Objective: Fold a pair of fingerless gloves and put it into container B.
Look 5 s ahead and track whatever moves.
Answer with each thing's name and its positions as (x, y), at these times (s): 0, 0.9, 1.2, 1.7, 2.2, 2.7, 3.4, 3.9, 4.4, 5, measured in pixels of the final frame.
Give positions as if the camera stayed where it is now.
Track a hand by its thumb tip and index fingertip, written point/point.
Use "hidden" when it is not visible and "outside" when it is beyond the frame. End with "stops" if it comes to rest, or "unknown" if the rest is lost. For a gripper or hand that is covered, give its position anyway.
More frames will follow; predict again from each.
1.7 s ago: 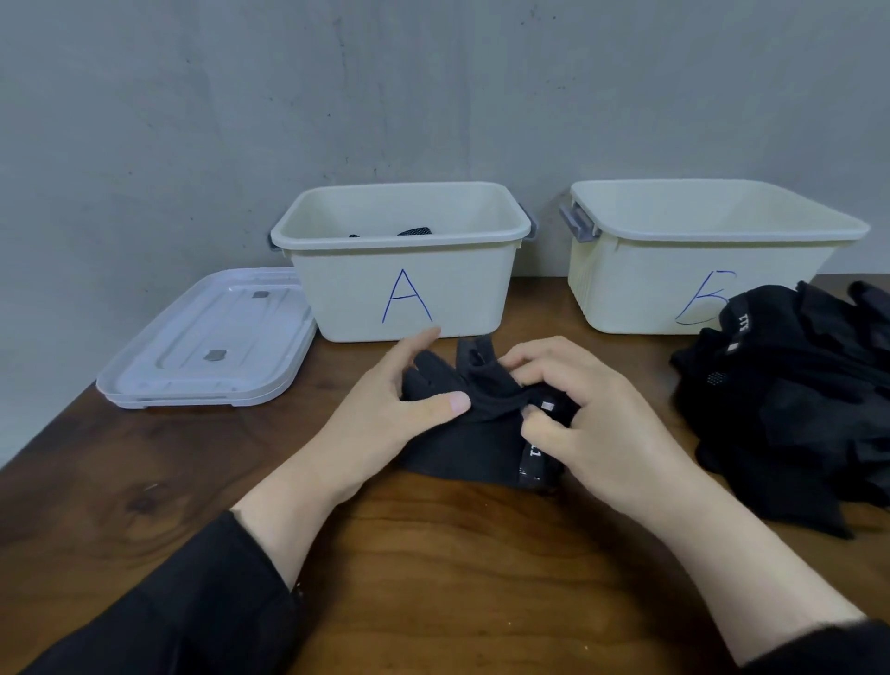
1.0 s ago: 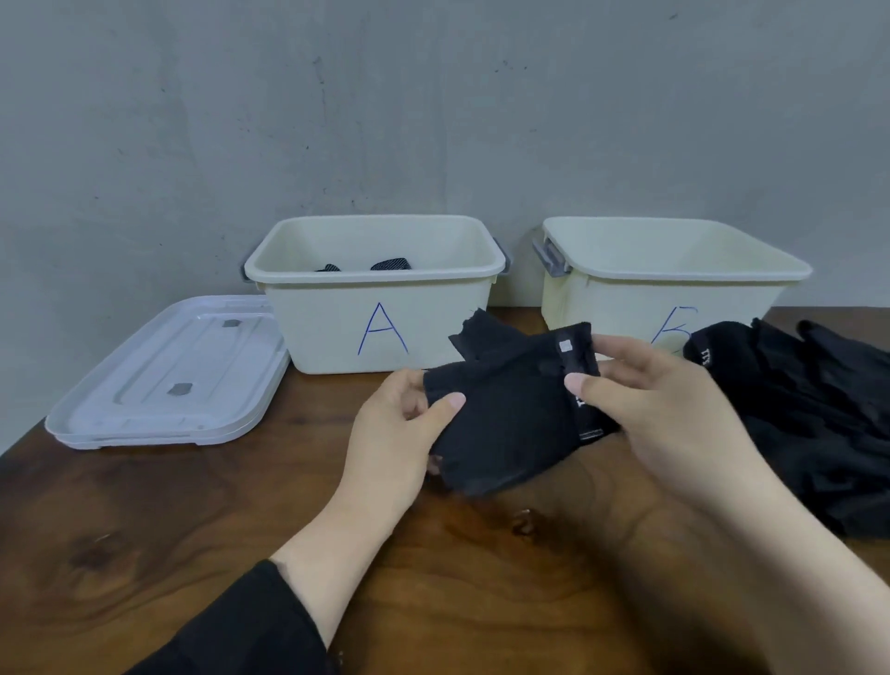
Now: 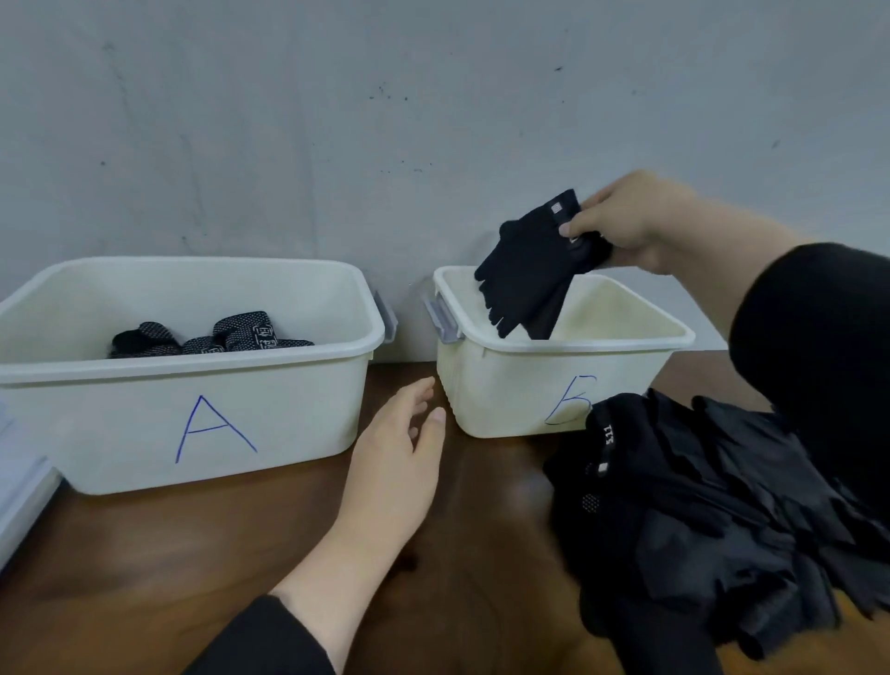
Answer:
black fingerless glove: hidden (728, 440) (728, 440) (758, 402) (636, 421) (339, 632) (339, 641) outside outside outside
black fingerless glove: hidden hidden hidden hidden hidden (727, 465) (727, 465) (727, 465) (715, 454) (788, 380)
left hand: (435, 409)/(433, 371) (501, 463)/(505, 429) (577, 533)/(578, 487) (578, 552)/(586, 511) (522, 557)/(537, 501) (292, 576)/(235, 483) (356, 653)/(361, 544) (351, 616)/(366, 549) (524, 643)/(515, 574) (499, 642)/(493, 564)
right hand: (567, 238)/(568, 234) (705, 304)/(685, 316) (758, 423)/(708, 394) (783, 368)/(769, 358) (719, 347)/(705, 363) (416, 572)/(447, 546) outside/(367, 615) (464, 585)/(440, 571) (712, 474)/(705, 439) outside/(835, 319)

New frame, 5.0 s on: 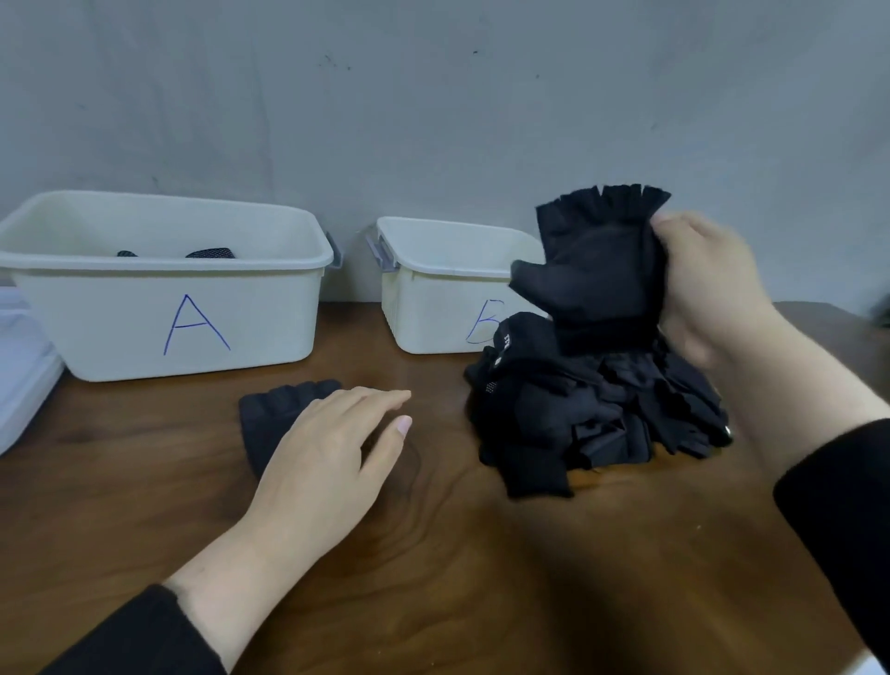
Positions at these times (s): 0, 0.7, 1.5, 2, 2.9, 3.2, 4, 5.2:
black fingerless glove: (598, 271) (452, 355) (333, 387) (201, 399) (146, 443) (153, 441) (219, 340) (276, 475)
left hand: (405, 421)/(409, 399) (238, 406)/(252, 416) (248, 387)/(268, 397) (129, 365)/(156, 369) (157, 496)/(177, 449) (128, 448)/(144, 449) (71, 408)/(56, 355) (239, 405)/(260, 387)
right hand: (648, 221)/(624, 230) (489, 312)/(459, 305) (382, 327)/(350, 327) (371, 342)/(357, 341) (303, 497)/(295, 475) (262, 498)/(279, 442) (281, 386)/(283, 396) (299, 478)/(312, 469)

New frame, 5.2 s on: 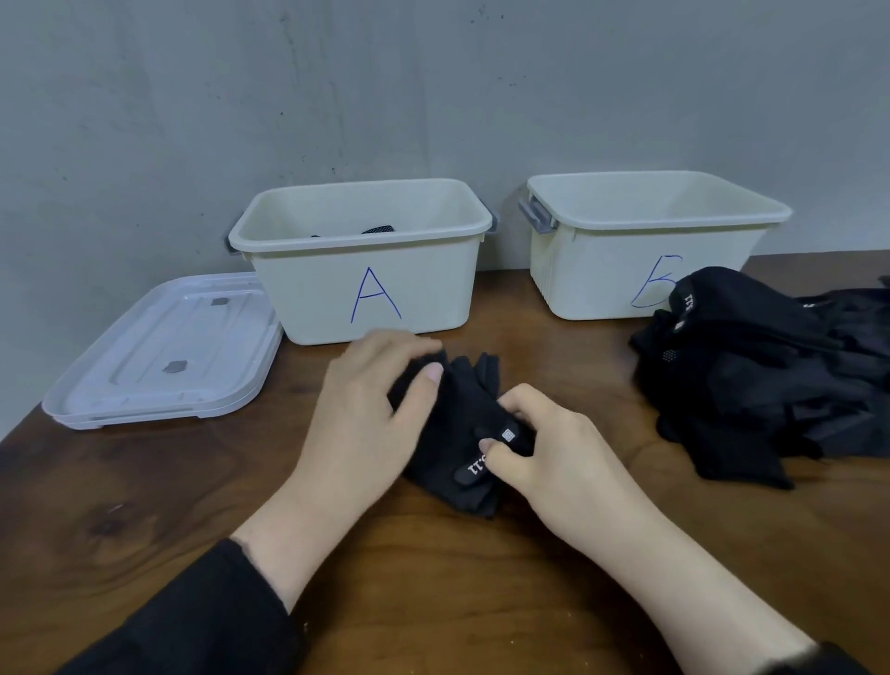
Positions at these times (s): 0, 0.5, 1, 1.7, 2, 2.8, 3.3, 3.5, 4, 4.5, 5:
black fingerless glove: (466, 466) (469, 441) (471, 457) (586, 350) (747, 109) (596, 219) (596, 219) (596, 219) (596, 219) hidden hidden
black fingerless glove: (462, 431) (469, 424) (470, 443) (587, 339) (752, 97) (587, 217) stops
black fingerless glove: hidden hidden hidden hidden (730, 307) (730, 307) (730, 307) (718, 305) (785, 233) (630, 379) (450, 411)
left hand: (429, 364)/(442, 349) (430, 383)/(434, 387) (467, 395)/(477, 385) (479, 317)/(501, 336) (543, 298)/(548, 282) (547, 287)/(547, 256) (596, 313)/(605, 298) (625, 338)/(635, 320) (614, 370)/(624, 345) (572, 385)/(542, 316) (401, 402)/(400, 375)
right hand: (479, 437)/(492, 429) (514, 412)/(510, 354) (511, 414)/(507, 341) (642, 312)/(631, 305) (815, 48)/(809, 51) (622, 181)/(638, 205) (734, 222)/(739, 226) (732, 333)/(723, 298) (842, 191)/(826, 203) (624, 328)/(642, 357) (476, 377)/(474, 367)

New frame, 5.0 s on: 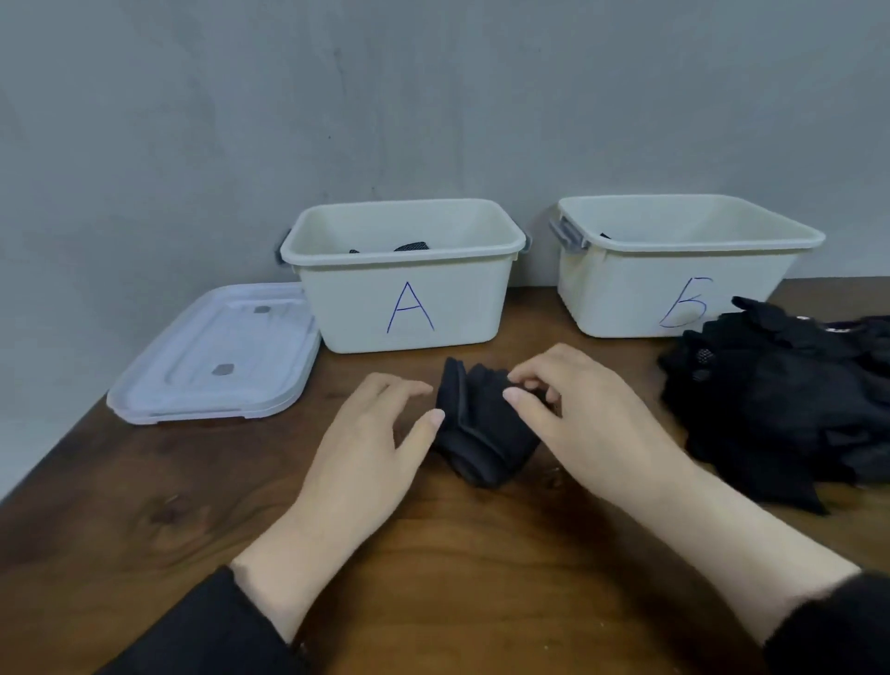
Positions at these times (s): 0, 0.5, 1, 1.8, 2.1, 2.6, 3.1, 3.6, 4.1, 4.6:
black fingerless glove: (483, 422) (477, 404) (468, 401) (483, 401) stops
black fingerless glove: hidden hidden hidden (836, 393) (836, 393) (778, 389) (783, 344) (733, 298) (724, 390) (775, 334)
black dotted full-finger glove: hidden hidden hidden hidden hidden (711, 375) (738, 363) (682, 324) (644, 389) (652, 431)
left hand: (438, 411)/(436, 385) (468, 447)/(471, 420) (454, 442)/(438, 429) (470, 417)/(450, 402) (611, 435)/(598, 426) (641, 432)/(635, 412) (608, 399)/(604, 376) (579, 381)/(578, 354) (634, 417)/(636, 376) (643, 347)/(639, 320)
right hand: (510, 390)/(507, 381) (485, 439)/(481, 422) (482, 454)/(462, 414) (551, 394)/(529, 388) (669, 360)/(646, 352) (740, 399)/(753, 373) (800, 318)/(797, 317) (740, 260)/(737, 265) (722, 360)/(720, 367) (778, 300)/(752, 310)

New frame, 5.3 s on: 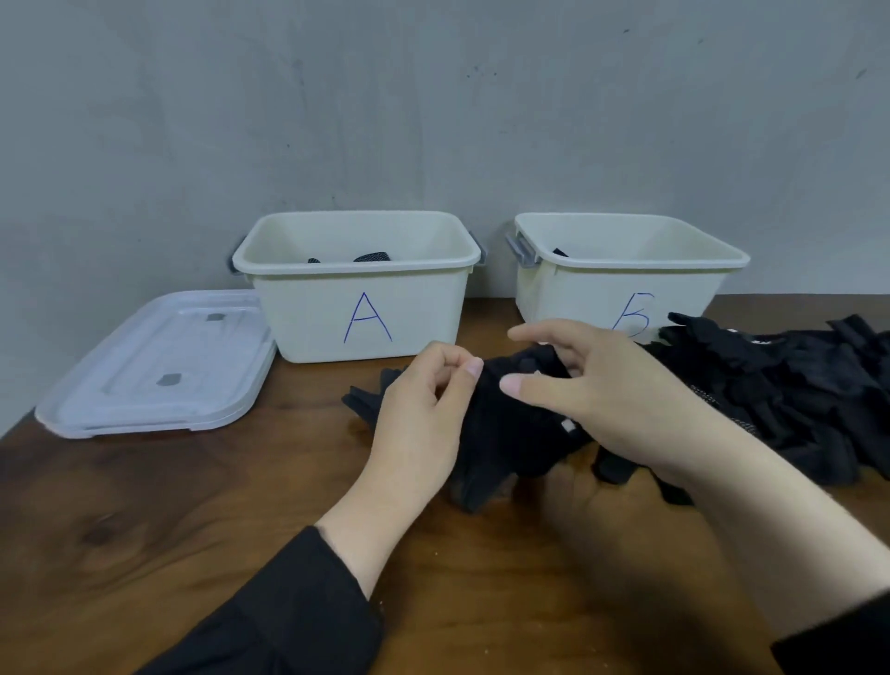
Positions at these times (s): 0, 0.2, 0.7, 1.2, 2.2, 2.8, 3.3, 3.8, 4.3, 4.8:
black fingerless glove: (370, 401) (370, 401) (370, 401) (370, 401) (370, 401) (370, 401) (403, 470) (401, 470) (406, 479) (403, 477)
black fingerless glove: (512, 425) (501, 390) (524, 401) (529, 405) (415, 301) (404, 403) (407, 413) (405, 410) (403, 418) (406, 418)
left hand: (474, 358)/(482, 372) (422, 356)/(428, 368) (415, 456)/(425, 433) (417, 455)/(426, 443) (351, 413)/(328, 454) (398, 475)/(409, 425) (398, 477)/(402, 444) (400, 476)/(405, 410) (395, 472)/(402, 444) (377, 439)/(386, 455)
right hand: (504, 378)/(503, 336) (546, 329)/(539, 306) (565, 386)/(558, 370) (586, 442)/(558, 417) (466, 261)/(463, 270) (406, 467)/(401, 434) (411, 477)/(400, 447) (418, 468)/(411, 455) (417, 461)/(404, 453) (437, 452)/(433, 457)

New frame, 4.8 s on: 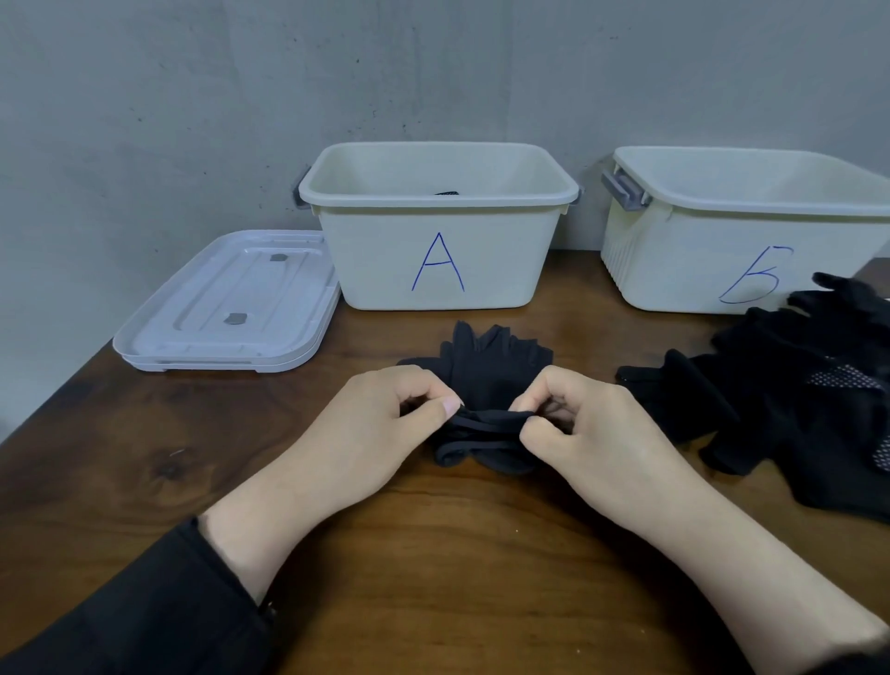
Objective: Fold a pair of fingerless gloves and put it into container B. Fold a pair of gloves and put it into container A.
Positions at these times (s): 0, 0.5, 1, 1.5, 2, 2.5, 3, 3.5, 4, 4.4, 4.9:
black fingerless glove: (487, 445) (487, 449) (506, 393) (522, 355) (569, 353) (810, 206) (856, 82) (710, 186) stops
black fingerless glove: (489, 379) (490, 384) (507, 370) (519, 345) (567, 369) (799, 227) (857, 74) (709, 182) stops
black dotted full-finger glove: (693, 399) (693, 399) (693, 399) (693, 399) (693, 399) (693, 399) (693, 399) (693, 399) (716, 393) (670, 401) (641, 322)
left hand: (455, 398)/(465, 417) (462, 433)/(467, 433) (469, 390)/(459, 383) (486, 357)/(465, 319) (501, 342)/(522, 305) (584, 294)/(581, 254) (625, 263)/(630, 235) (619, 266)/(633, 235) (691, 347)/(683, 343) (640, 359)/(639, 343) (471, 333)/(484, 320)
right hand: (522, 419)/(518, 425) (519, 450)/(526, 441) (517, 414)/(513, 407) (510, 407)/(508, 369) (615, 331)/(573, 334) (828, 184)/(796, 180) (879, 33)/(864, 39) (737, 150)/(755, 156) (754, 319)/(753, 321) (688, 426)/(692, 395) (653, 283)/(656, 292)

